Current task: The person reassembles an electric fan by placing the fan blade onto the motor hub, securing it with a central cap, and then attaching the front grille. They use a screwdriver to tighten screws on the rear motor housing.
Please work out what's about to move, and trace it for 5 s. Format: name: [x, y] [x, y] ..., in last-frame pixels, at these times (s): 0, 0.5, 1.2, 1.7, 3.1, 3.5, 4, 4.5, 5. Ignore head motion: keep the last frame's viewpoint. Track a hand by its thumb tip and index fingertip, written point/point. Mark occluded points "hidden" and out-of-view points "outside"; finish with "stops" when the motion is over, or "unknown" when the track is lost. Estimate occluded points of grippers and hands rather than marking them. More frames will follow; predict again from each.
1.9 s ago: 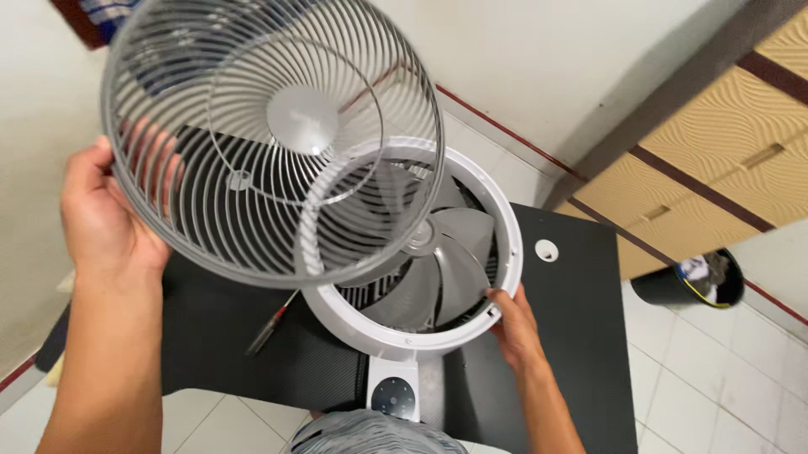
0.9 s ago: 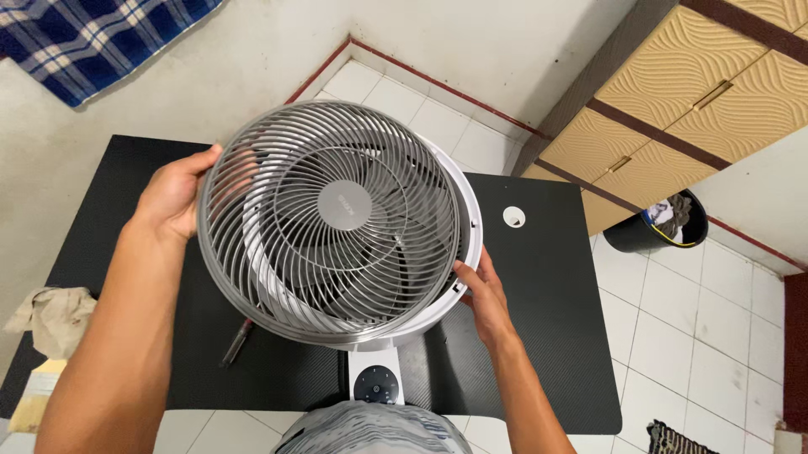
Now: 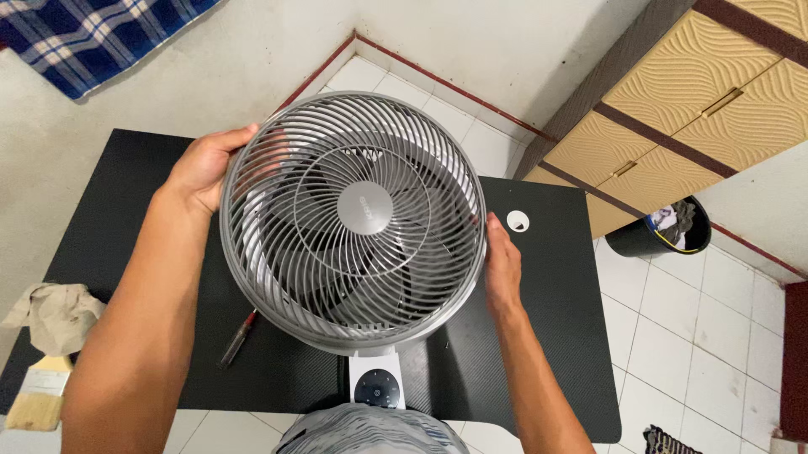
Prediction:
round gray fan grille: [360, 213] [371, 222] [362, 219] [357, 242] [361, 224] [377, 149] [350, 192] stops
left hand: [252, 127]/[278, 137] [264, 131]/[290, 143] [268, 138]/[282, 143] [286, 139]/[299, 140] [276, 115]/[293, 116] [250, 101]/[262, 98] [231, 137]/[245, 137] [238, 138]/[252, 141] [253, 134]/[264, 135]
right hand: [497, 222]/[483, 214] [499, 217]/[470, 212] [501, 216]/[473, 205] [466, 220]/[458, 225] [482, 186]/[463, 203] [494, 208]/[469, 211] [491, 185]/[476, 174] [472, 194]/[443, 194] [467, 199]/[442, 201]

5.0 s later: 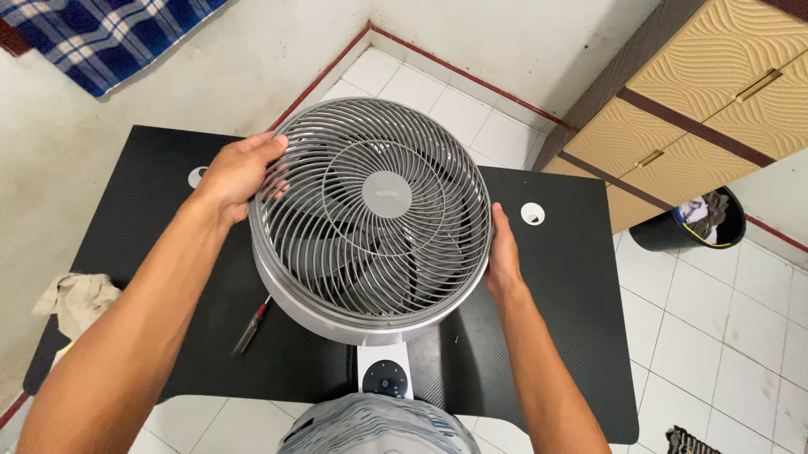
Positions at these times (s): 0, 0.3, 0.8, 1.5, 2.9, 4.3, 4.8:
left hand: [284, 138]/[294, 138] [290, 127]/[303, 128] [295, 136]/[296, 136] [302, 163]/[293, 136] [360, 267]/[343, 232] [353, 279]/[336, 217] [351, 266]/[352, 207]
right hand: [498, 206]/[470, 207] [498, 209]/[476, 206] [507, 217]/[492, 202] [506, 222]/[496, 202] [521, 225]/[505, 204] stops

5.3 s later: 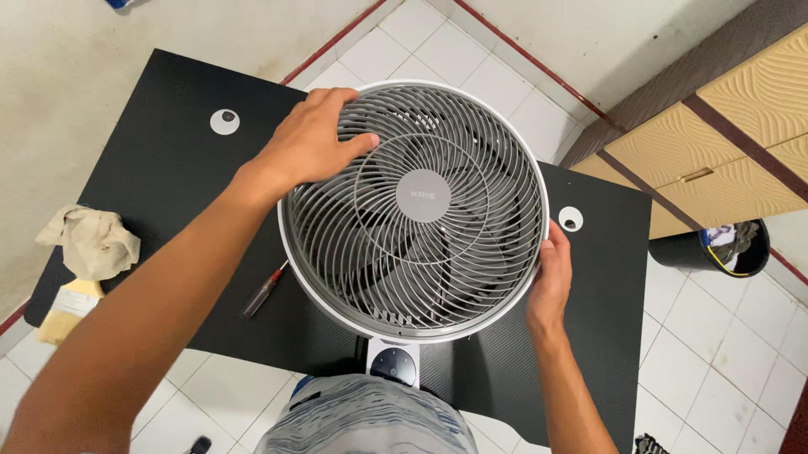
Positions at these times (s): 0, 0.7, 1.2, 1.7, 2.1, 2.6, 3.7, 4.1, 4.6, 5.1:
round gray fan grille: [420, 201] [423, 211] [420, 214] [424, 213] [430, 214] [423, 214] [416, 195] [427, 184] [440, 183] [442, 184]
left hand: [373, 142]/[349, 92] [360, 150]/[347, 134] [352, 157]/[337, 150] [342, 142]/[336, 140] [348, 142]/[343, 138] [355, 151]/[331, 147] [338, 142]/[323, 137] [410, 251]/[411, 225] [423, 265]/[428, 238] [422, 267]/[428, 242]
right hand: [551, 241]/[543, 219] [494, 274]/[499, 245] [499, 278]/[498, 250] [496, 281]/[498, 255] [491, 281]/[499, 258] [480, 304]/[492, 250] [471, 331]/[481, 326] [480, 326]/[487, 319] [434, 332]/[426, 312] [428, 329]/[424, 312]

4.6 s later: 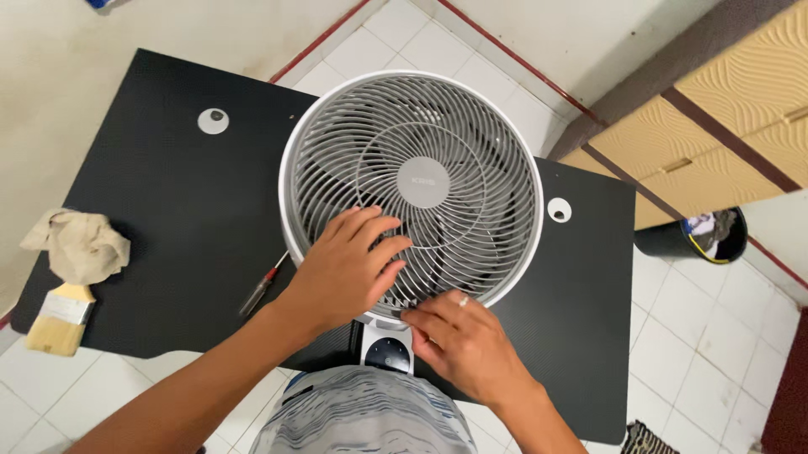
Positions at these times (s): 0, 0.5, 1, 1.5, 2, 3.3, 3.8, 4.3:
round gray fan grille: [419, 187] [422, 188] [421, 187] [421, 187] [416, 189] [404, 163] stops
screwdriver with red and black handle: [264, 285] [264, 285] [264, 285] [264, 285] [264, 285] [208, 251] [249, 233] [381, 261]
left hand: [402, 269]/[407, 241] [401, 270]/[407, 245] [400, 274]/[406, 247] [401, 275]/[407, 247] [400, 278]/[405, 250] [207, 261]/[192, 258] [256, 239]/[227, 208] [411, 287]/[391, 256]
right hand: [413, 335]/[405, 316] [407, 333]/[402, 316] [409, 323]/[411, 314] [409, 328]/[411, 314] [412, 324]/[415, 314] [409, 315]/[405, 301] [406, 330]/[394, 303] [400, 327]/[392, 301]

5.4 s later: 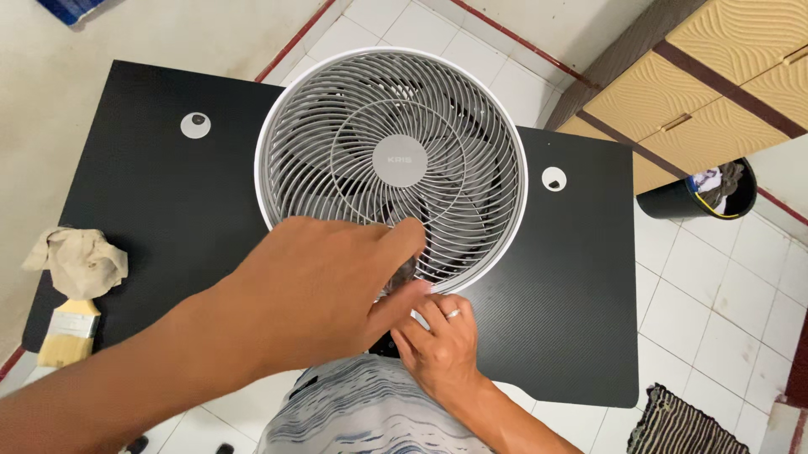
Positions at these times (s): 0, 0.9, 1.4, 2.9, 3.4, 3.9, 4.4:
left hand: [411, 298]/[395, 263] [410, 319]/[416, 273] [418, 324]/[443, 267] [393, 296]/[398, 270] [376, 298]/[386, 280] [379, 311]/[399, 290] [329, 322]/[324, 309]
right hand: [396, 330]/[396, 318] [395, 329]/[396, 317] [392, 324]/[393, 313] [455, 246]/[482, 228] [451, 243]/[463, 234] [448, 245]/[478, 240] [437, 247]/[478, 237]

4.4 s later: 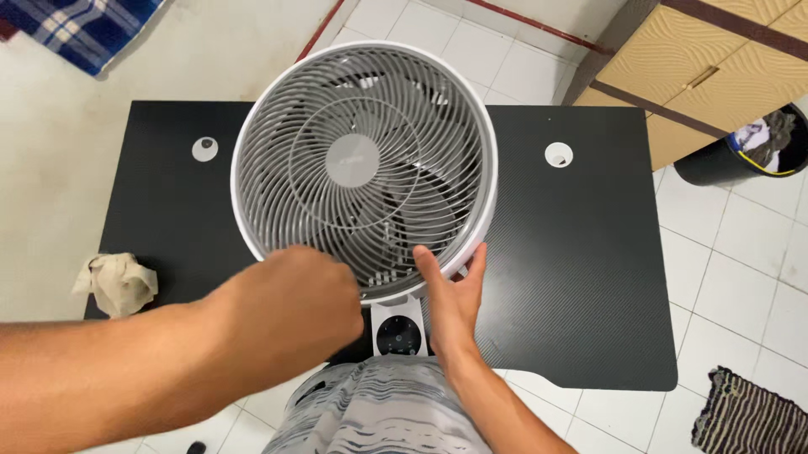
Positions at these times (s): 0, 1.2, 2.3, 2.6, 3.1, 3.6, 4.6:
left hand: [302, 330]/[299, 319] [311, 327]/[298, 330] [316, 363]/[317, 358] [323, 310]/[326, 317] [323, 353]/[318, 338] [320, 331]/[313, 316] [373, 295]/[351, 265]
right hand: [420, 250]/[473, 236] [413, 258]/[476, 245] [419, 265]/[482, 252] [425, 262]/[479, 248] [426, 260]/[479, 250] [421, 258]/[479, 245] [432, 253]/[484, 236]

